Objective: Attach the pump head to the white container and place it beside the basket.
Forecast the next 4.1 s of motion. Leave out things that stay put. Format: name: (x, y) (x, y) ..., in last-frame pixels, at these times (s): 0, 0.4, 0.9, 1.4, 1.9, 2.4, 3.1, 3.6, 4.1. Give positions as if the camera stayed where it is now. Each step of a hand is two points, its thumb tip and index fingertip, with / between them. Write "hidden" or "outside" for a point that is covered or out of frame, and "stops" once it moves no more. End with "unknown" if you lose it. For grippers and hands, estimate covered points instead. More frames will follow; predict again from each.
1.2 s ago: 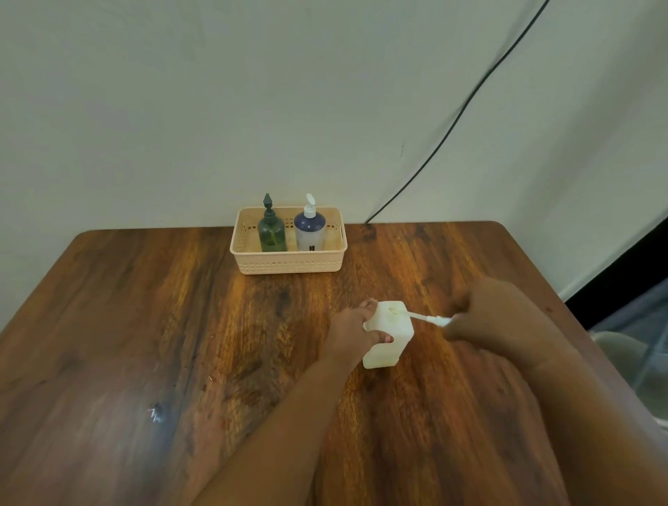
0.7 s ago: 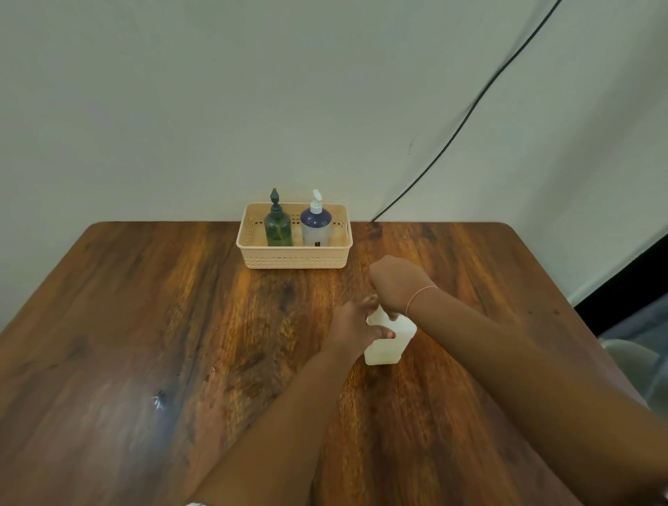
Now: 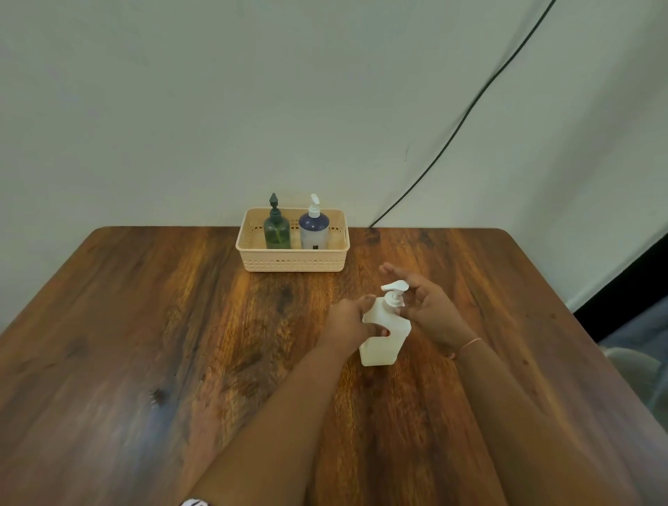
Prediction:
white plastic container: (385, 335) (386, 339) (382, 336) (387, 338) (382, 338) (385, 339) (390, 329) (379, 256) (375, 231)
white pump head: (395, 292) (397, 293) (397, 289) (403, 294) (396, 295) (399, 297) (399, 289) (388, 219) (383, 198)
left hand: (388, 330)/(372, 296) (390, 335)/(375, 299) (389, 329)/(374, 295) (391, 333)/(375, 297) (387, 330)/(374, 298) (388, 334)/(374, 297) (390, 314)/(385, 322) (369, 258)/(373, 258) (366, 232)/(373, 228)
right hand: (388, 308)/(381, 272) (387, 322)/(391, 282) (381, 310)/(394, 296) (388, 315)/(395, 297) (374, 315)/(395, 302) (385, 317)/(390, 297) (389, 338)/(394, 318) (385, 274)/(384, 255) (383, 248)/(380, 233)

